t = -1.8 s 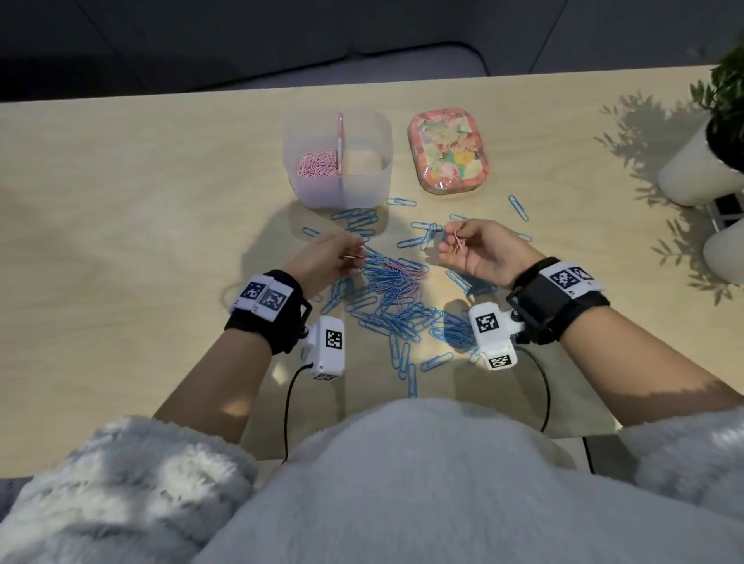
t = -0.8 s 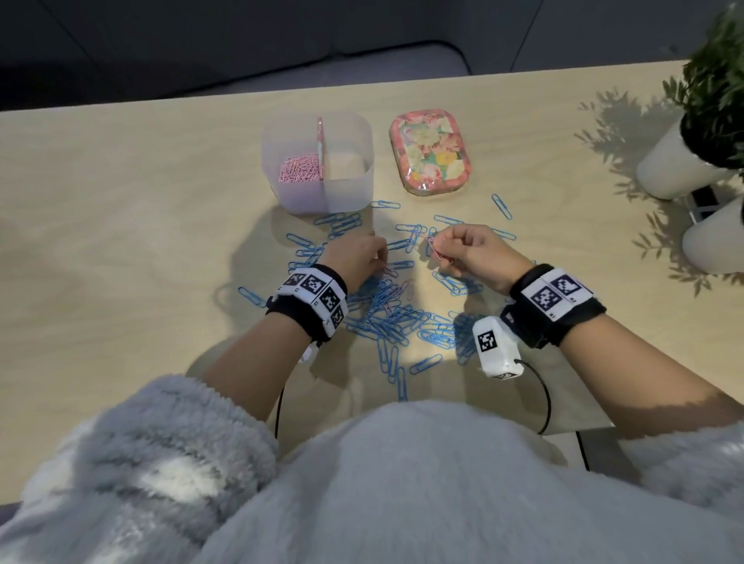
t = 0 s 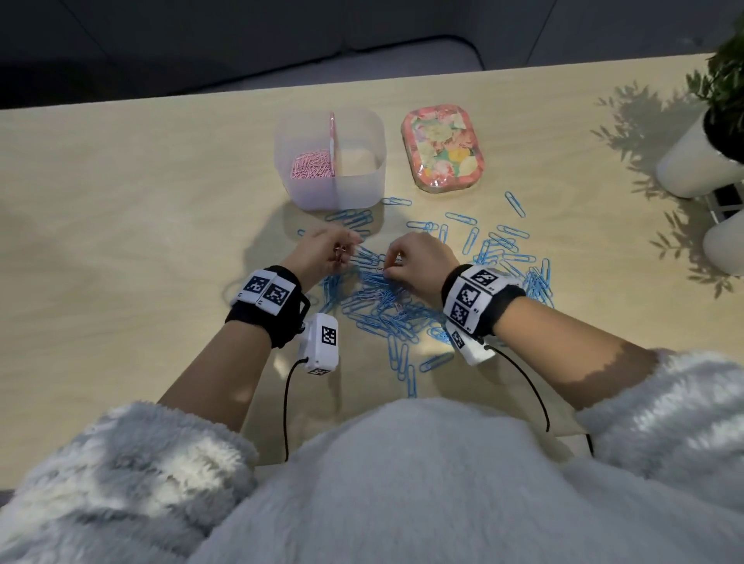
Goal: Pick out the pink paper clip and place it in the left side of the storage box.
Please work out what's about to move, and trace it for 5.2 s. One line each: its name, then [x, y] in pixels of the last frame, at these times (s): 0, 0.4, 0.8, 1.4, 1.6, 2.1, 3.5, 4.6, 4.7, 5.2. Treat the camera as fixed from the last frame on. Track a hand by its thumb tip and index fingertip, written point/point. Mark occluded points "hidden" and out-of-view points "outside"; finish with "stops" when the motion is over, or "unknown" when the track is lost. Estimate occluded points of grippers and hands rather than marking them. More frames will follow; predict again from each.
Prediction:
bunch of pink paper clips: hidden hidden [417, 266] [418, 285] [418, 281] hidden hidden hidden hidden hidden
bunch of pink paper clips: [341, 254] hidden hidden hidden hidden hidden hidden hidden hidden [419, 267]
left hand: [351, 240]/[358, 241] [371, 293]/[363, 288] [351, 266]/[350, 266] [368, 283]/[362, 278] [371, 282]/[362, 280] [358, 251]/[365, 260] [383, 271]/[378, 274] [367, 309]/[364, 305] [370, 305]/[366, 302] [433, 276]/[416, 269]
right hand: [384, 270]/[388, 269] [393, 270]/[402, 276] [422, 252]/[414, 255] [418, 265]/[422, 270] [424, 271]/[413, 268] [394, 312]/[400, 314] [419, 288]/[420, 284] [397, 284]/[402, 282] [402, 272]/[410, 276] [427, 260]/[429, 270]

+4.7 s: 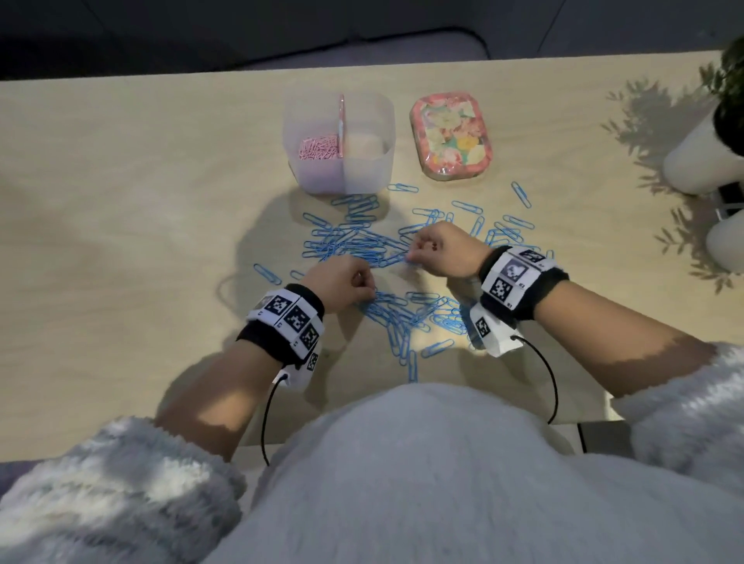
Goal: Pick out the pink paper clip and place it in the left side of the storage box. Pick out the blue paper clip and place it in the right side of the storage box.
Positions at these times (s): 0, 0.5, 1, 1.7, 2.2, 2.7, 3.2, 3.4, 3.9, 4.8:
bunch of pink paper clips: hidden [425, 253] [400, 252] hidden hidden hidden hidden hidden hidden hidden
bunch of blue paper clips: hidden hidden hidden hidden hidden hidden hidden [422, 236] [392, 250] [361, 107]
bunch of blue paper clips: hidden hidden hidden hidden hidden hidden hidden [369, 248] [371, 252] [352, 209]
left hand: [374, 289]/[370, 287] [438, 262]/[421, 256] [405, 255]/[400, 263] [310, 117]/[315, 115] [255, 241]/[254, 232] [331, 274]/[331, 264] [346, 257]/[326, 221] [361, 248]/[355, 233] [372, 270]/[370, 238] [349, 218]/[348, 205]
right hand: [407, 258]/[415, 262] [432, 246]/[434, 257] [425, 241]/[428, 248] [393, 161]/[393, 169] [313, 110]/[301, 112] [364, 257]/[346, 243] [503, 204]/[501, 200] [439, 239]/[433, 224] [388, 273]/[395, 238] [362, 119]/[370, 106]

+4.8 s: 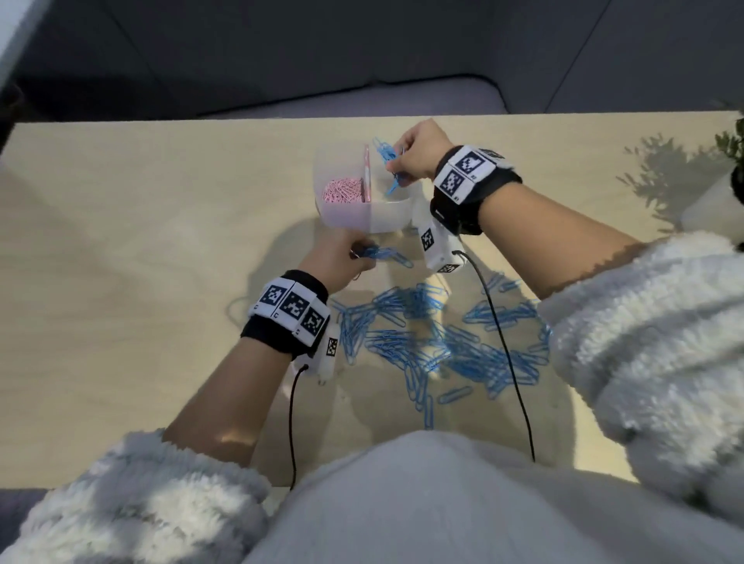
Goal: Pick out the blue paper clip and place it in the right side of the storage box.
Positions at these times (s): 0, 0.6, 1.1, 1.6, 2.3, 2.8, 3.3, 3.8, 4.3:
bunch of blue paper clips: [388, 160] [392, 191] [392, 191] [392, 191] [392, 191] hidden hidden hidden hidden
bunch of blue paper clips: hidden hidden [394, 302] [394, 311] [409, 213] hidden hidden hidden hidden
bunch of blue paper clips: hidden hidden [351, 317] [365, 311] [376, 311] [391, 191] [401, 189] hidden hidden
bunch of blue paper clips: hidden hidden hidden hidden hidden hidden hidden [453, 323] [442, 340]
left hand: [372, 261]/[371, 248] [402, 169]/[386, 160] [372, 338]/[343, 295] [371, 324]/[365, 295] [369, 305]/[371, 299] [384, 190]/[387, 182] [396, 179]/[401, 182] [357, 332]/[352, 316] [430, 387]/[423, 317]
right hand: [388, 169]/[396, 159] [456, 190]/[442, 194] [403, 260]/[402, 252] [390, 325]/[393, 295] [411, 221]/[426, 223] [410, 165]/[402, 168] [532, 263]/[530, 274] [455, 315]/[464, 300] [449, 366]/[454, 321]

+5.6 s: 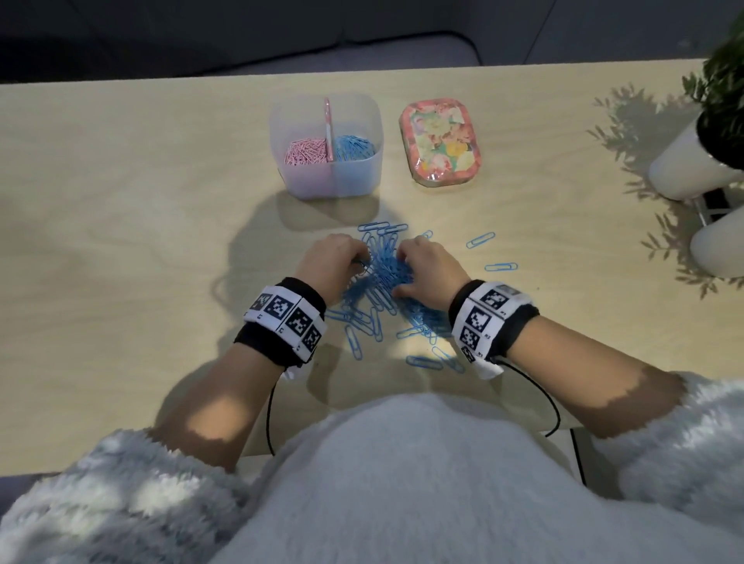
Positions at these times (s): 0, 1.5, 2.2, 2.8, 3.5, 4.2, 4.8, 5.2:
bunch of blue paper clips: [391, 270] [357, 146] hidden hidden hidden hidden hidden hidden
bunch of blue paper clips: hidden hidden [371, 268] [367, 246] [369, 153] hidden hidden hidden
bunch of blue paper clips: hidden [298, 322] [325, 275] [335, 274] [340, 224] [347, 164] hidden hidden
left hand: [358, 264]/[365, 258] [297, 332]/[296, 322] [322, 306]/[329, 254] [328, 274]/[325, 266] [329, 184]/[330, 182] [352, 167]/[356, 165] [381, 310]/[376, 280] [373, 335]/[376, 313]
right hand: [390, 291]/[403, 264] [369, 125]/[364, 140] [368, 299]/[369, 244] [375, 244]/[373, 244] [381, 168]/[367, 158] [472, 195]/[466, 192] [450, 287]/[446, 277] [428, 365]/[428, 301]

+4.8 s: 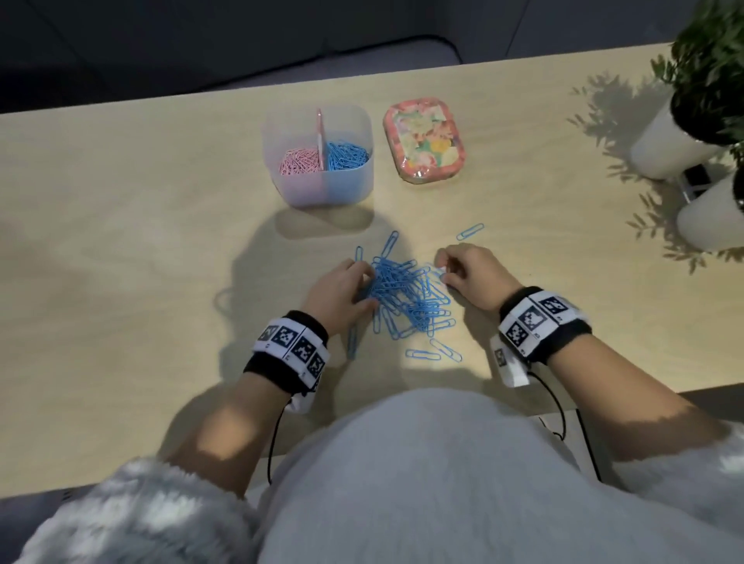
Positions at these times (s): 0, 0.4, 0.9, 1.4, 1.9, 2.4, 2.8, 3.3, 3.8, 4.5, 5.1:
bunch of blue paper clips: [418, 300] [421, 304] [409, 283] [399, 274] [391, 173] hidden hidden hidden hidden hidden hidden
bunch of blue paper clips: [386, 281] [386, 287] [384, 277] [377, 275] [349, 263] [331, 164] [353, 153] hidden hidden hidden hidden
bunch of blue paper clips: hidden hidden hidden hidden hidden hidden [401, 275] [407, 278] [388, 265] [383, 159] hidden
bunch of blue paper clips: hidden hidden hidden hidden hidden hidden [367, 276] [367, 276] [368, 274] [355, 262] [348, 144]
left hand: [377, 306]/[371, 278] [371, 332]/[373, 310] [377, 306]/[391, 245] [381, 292]/[379, 259] [353, 269]/[351, 263] [332, 166]/[329, 163] [348, 142]/[342, 139] [358, 351]/[350, 331] [374, 307]/[361, 255] [351, 276]/[353, 261] [344, 158]/[344, 146]
right hand: [444, 280]/[439, 270] [427, 357]/[423, 295] [442, 269]/[463, 240] [401, 282]/[399, 265] [396, 184]/[400, 182] [377, 113]/[375, 135] [438, 278]/[439, 268] [420, 322]/[423, 294] [388, 309]/[387, 242] [376, 172]/[379, 167] [384, 129]/[377, 135]

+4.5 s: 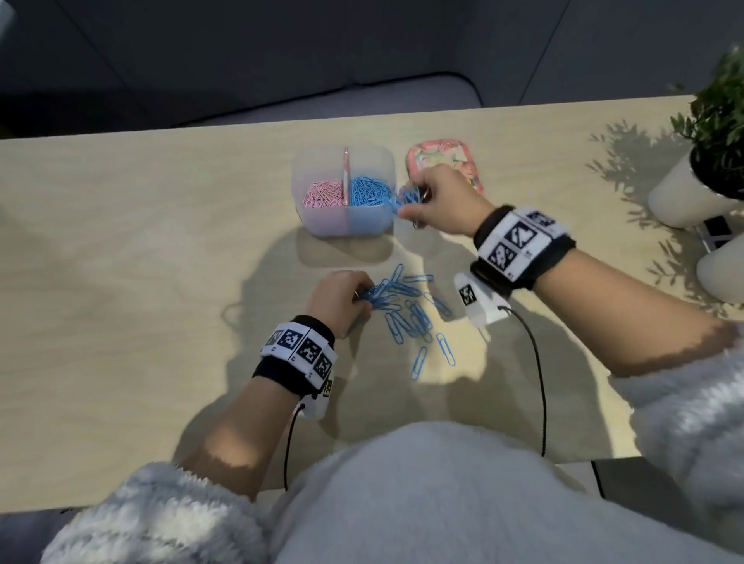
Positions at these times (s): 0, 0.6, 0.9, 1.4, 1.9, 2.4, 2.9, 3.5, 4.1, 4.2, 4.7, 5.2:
bunch of blue paper clips: [372, 294] [373, 182] [379, 182] hidden hidden hidden hidden hidden hidden hidden hidden hidden
bunch of blue paper clips: hidden hidden [402, 302] [402, 302] [393, 306] [399, 320] [375, 181] hidden hidden hidden hidden hidden
bunch of blue paper clips: hidden hidden hidden hidden [383, 307] [385, 318] [389, 313] [374, 190] hidden hidden hidden hidden
bunch of blue paper clips: hidden hidden hidden hidden hidden hidden [441, 320] [441, 320] [408, 314] [408, 321] [399, 315] [406, 282]
bunch of blue paper clips: hidden hidden hidden hidden hidden hidden [380, 335] [380, 335] [383, 325] [387, 325] [384, 316] [377, 309]
left hand: [368, 308]/[370, 292] [368, 195]/[369, 184] [382, 183]/[376, 173] [344, 294]/[336, 293] [395, 350]/[376, 290] [379, 317]/[382, 308] [367, 323]/[369, 317] [369, 187]/[356, 194] [379, 336]/[363, 319] [383, 328]/[370, 308] [383, 326]/[376, 311] [367, 305]/[365, 302]
right hand: [398, 211]/[402, 206] [409, 171]/[402, 177] [445, 293]/[445, 283] [420, 341]/[412, 334] [398, 355]/[388, 279] [413, 312]/[403, 309] [378, 182]/[383, 185] [463, 306]/[470, 306] [407, 319]/[412, 298] [411, 312]/[425, 279] [399, 317]/[390, 307] [409, 292]/[411, 290]

